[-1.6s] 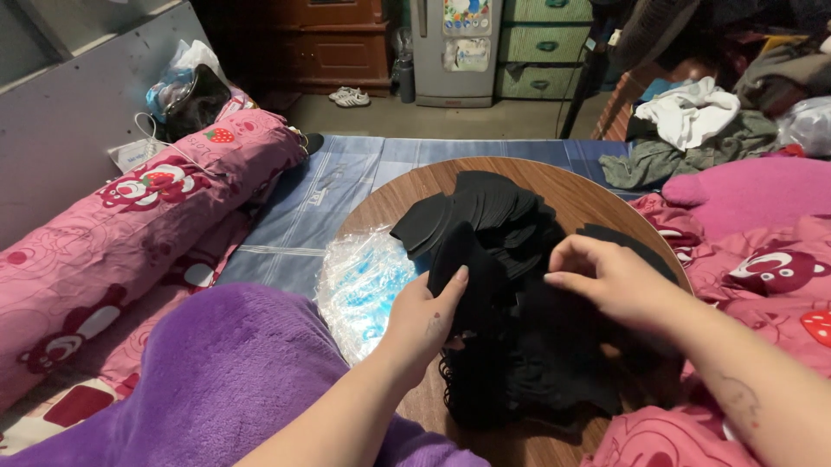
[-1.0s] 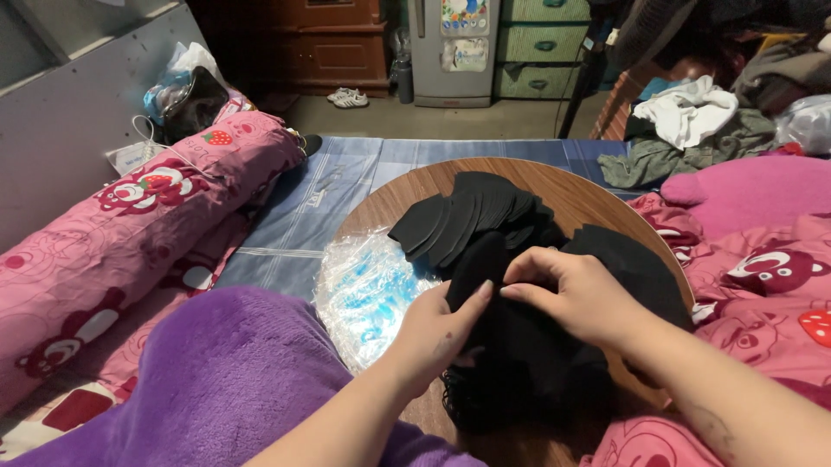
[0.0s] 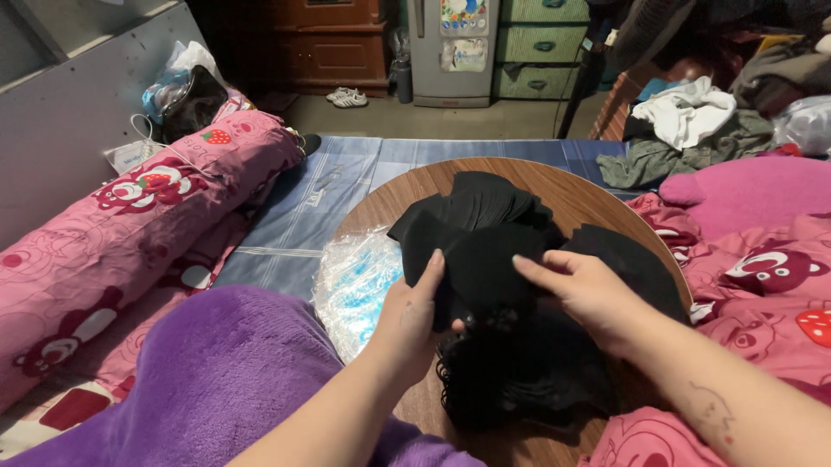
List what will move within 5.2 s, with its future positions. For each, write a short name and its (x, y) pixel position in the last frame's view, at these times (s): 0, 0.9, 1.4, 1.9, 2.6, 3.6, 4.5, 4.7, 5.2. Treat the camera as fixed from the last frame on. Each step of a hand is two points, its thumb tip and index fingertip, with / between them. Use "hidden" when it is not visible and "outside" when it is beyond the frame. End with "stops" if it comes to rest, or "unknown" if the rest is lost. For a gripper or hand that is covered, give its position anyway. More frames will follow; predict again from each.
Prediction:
stack of black face masks: (478, 272) (493, 284) (494, 287) (491, 284) (496, 302) (501, 291) (514, 276) stops
left hand: (436, 255)/(459, 270) (433, 247)/(486, 282) (432, 243)/(497, 283) (480, 269)/(493, 288) (492, 291)/(489, 319) (501, 282)/(493, 308) (422, 355)/(389, 337) (421, 350)/(389, 335) (406, 350)/(386, 340)
right hand: (527, 265)/(519, 279) (516, 260)/(513, 259) (511, 263)/(512, 260) (518, 243)/(512, 228) (489, 284)/(475, 236) (500, 288)/(498, 265) (521, 249)/(516, 252) (520, 251)/(515, 252) (518, 256)/(513, 257)

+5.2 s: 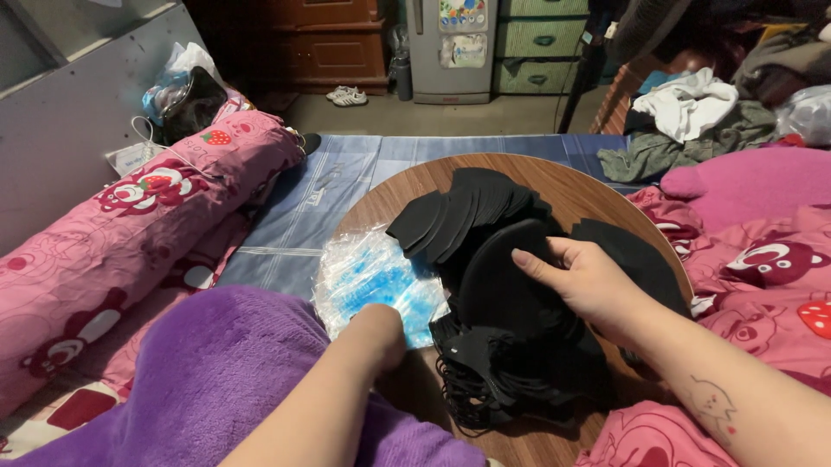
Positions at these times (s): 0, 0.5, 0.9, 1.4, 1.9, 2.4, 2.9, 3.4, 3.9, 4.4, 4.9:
stack of black face masks: (509, 279) (513, 279) (513, 279) (501, 310) (524, 283) (534, 273) (526, 291) (522, 290) (508, 279) (500, 298) (503, 300)
clear plastic bag: (386, 291) (382, 265) (337, 239) (453, 252) (473, 237) (464, 245) (461, 252) (454, 243) (428, 221) (471, 229) (455, 238)
left hand: (404, 352)/(384, 341) (351, 267)/(347, 285) (348, 247)/(361, 260) (494, 302)/(485, 266) (479, 301)/(493, 292) (454, 252)/(498, 306) (408, 245)/(441, 248) (384, 237)/(416, 233) (411, 230)/(431, 217) (458, 276)/(473, 259) (466, 279)/(478, 236)
right hand: (514, 257)/(510, 258) (516, 255)/(513, 257) (521, 248)/(513, 255) (523, 258)/(484, 274) (542, 242)/(518, 266) (556, 228)/(534, 247) (529, 258)/(522, 270) (523, 260)/(517, 270) (509, 276)/(504, 251) (492, 308)/(489, 297) (497, 295)/(489, 289)

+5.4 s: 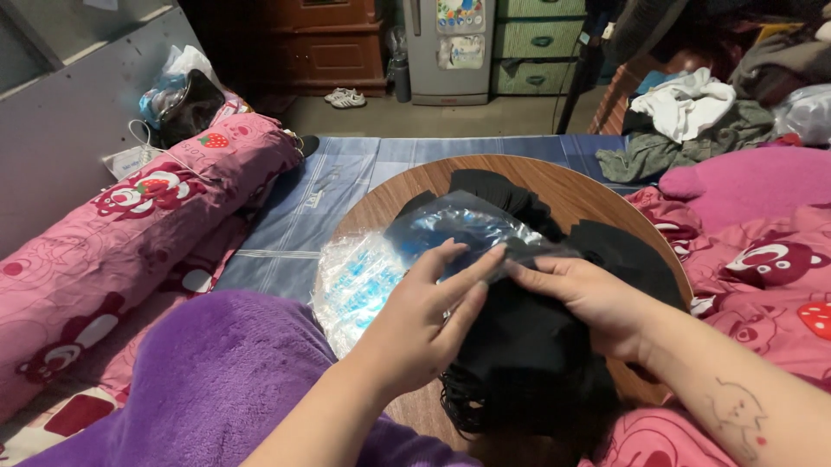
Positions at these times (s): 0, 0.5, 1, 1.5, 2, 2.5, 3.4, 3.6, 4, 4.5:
stack of black face masks: (517, 296) (520, 292) (521, 291) (513, 288) (508, 279) (491, 269) (519, 284) (512, 283) (502, 292) (484, 263)
clear plastic bag: (467, 233) (466, 235) (464, 239) (468, 244) (475, 248) (491, 262) (542, 286) (536, 288) (531, 297) (494, 260)
left hand: (479, 294)/(500, 254) (484, 302)/(505, 270) (487, 302)/(502, 272) (483, 294)/(493, 264) (511, 309)/(525, 274) (535, 326)/(550, 294) (480, 250)/(503, 257) (430, 251)/(434, 253) (450, 273)/(464, 297) (425, 250)/(448, 255)
right hand: (520, 271)/(500, 286) (534, 258)/(514, 275) (534, 259)/(531, 268) (522, 266)/(517, 269) (519, 267)/(501, 264) (521, 277)/(502, 274) (509, 265)/(521, 264) (505, 268)/(524, 264) (512, 285)/(500, 276) (581, 222)/(569, 242)

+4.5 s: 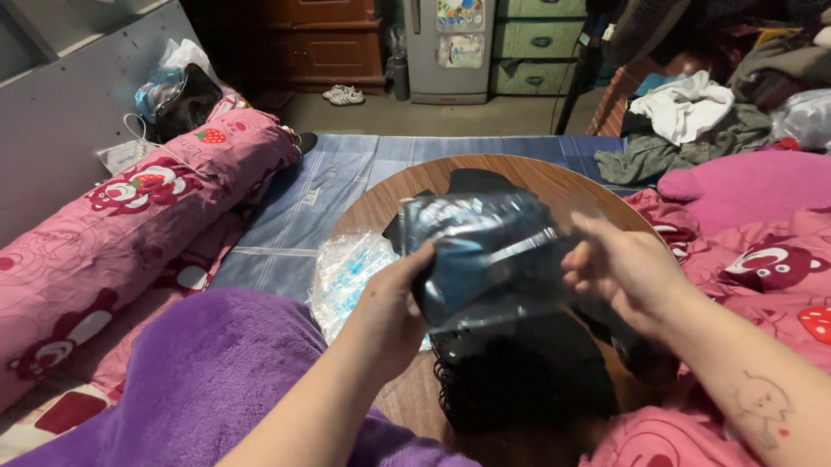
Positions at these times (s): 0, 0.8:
stack of black face masks: (486, 262) (514, 262)
clear plastic bag: (496, 259) (514, 253)
left hand: (427, 248)/(449, 254) (449, 252)/(462, 254)
right hand: (583, 223)/(570, 242) (581, 203)/(539, 220)

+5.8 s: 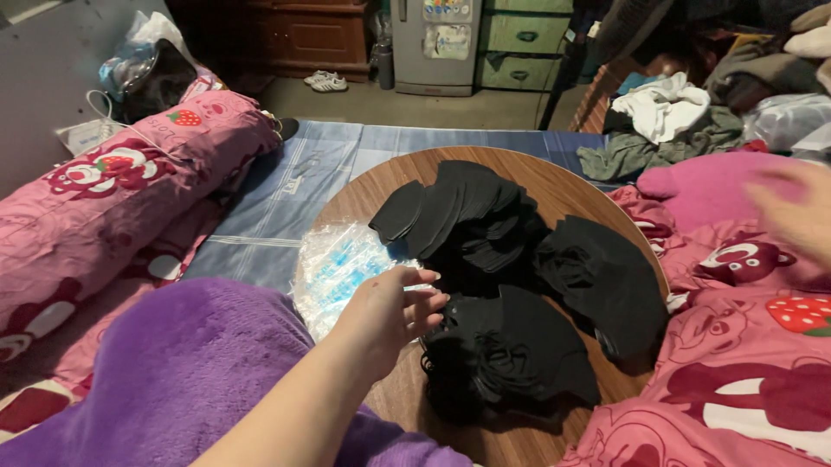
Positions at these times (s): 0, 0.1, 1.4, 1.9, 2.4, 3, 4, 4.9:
black face mask: (405, 213) (405, 213) (391, 218) (408, 207) (434, 246) stops
left hand: (416, 272)/(432, 277) (415, 270)/(431, 276) (381, 269)/(410, 271) (369, 265)/(403, 264) (367, 267)/(397, 266) (398, 273)/(421, 280) (406, 273)/(423, 280) (408, 274)/(424, 281)

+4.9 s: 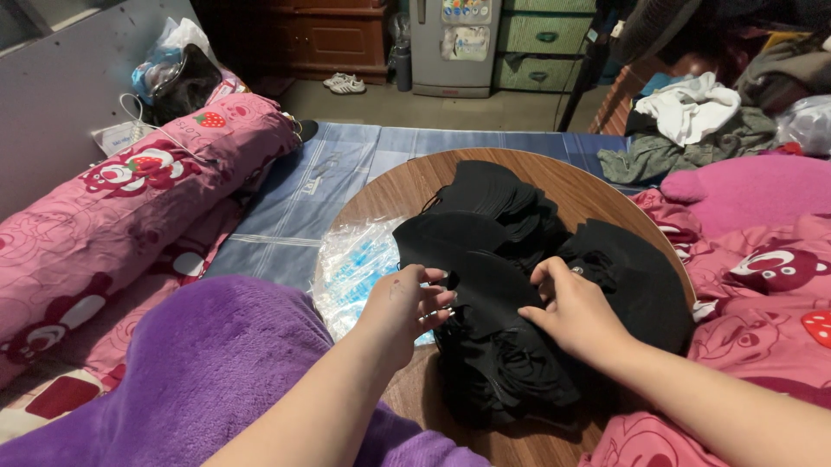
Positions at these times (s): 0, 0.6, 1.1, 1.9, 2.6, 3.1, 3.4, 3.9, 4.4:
black face mask: (500, 285) (500, 286) (517, 267) (514, 327) (428, 262) (419, 261) (420, 261) (422, 261) (443, 274)
black face mask: hidden hidden hidden hidden (513, 286) (513, 286) (513, 286) (505, 278) (549, 266)
left hand: (422, 271)/(438, 278) (424, 271)/(438, 278) (422, 273)/(439, 276) (511, 302)/(522, 341) (424, 242)/(452, 267) (415, 241)/(441, 267) (415, 236)/(444, 270) (416, 238)/(440, 265) (438, 254)/(460, 276)
right hand: (528, 317)/(538, 285) (529, 315)/(536, 288) (548, 254)/(560, 246) (505, 268)/(497, 275) (583, 248)/(611, 260) (587, 239)/(599, 246) (537, 290)/(554, 290) (532, 297)/(544, 286) (575, 228)/(559, 217)

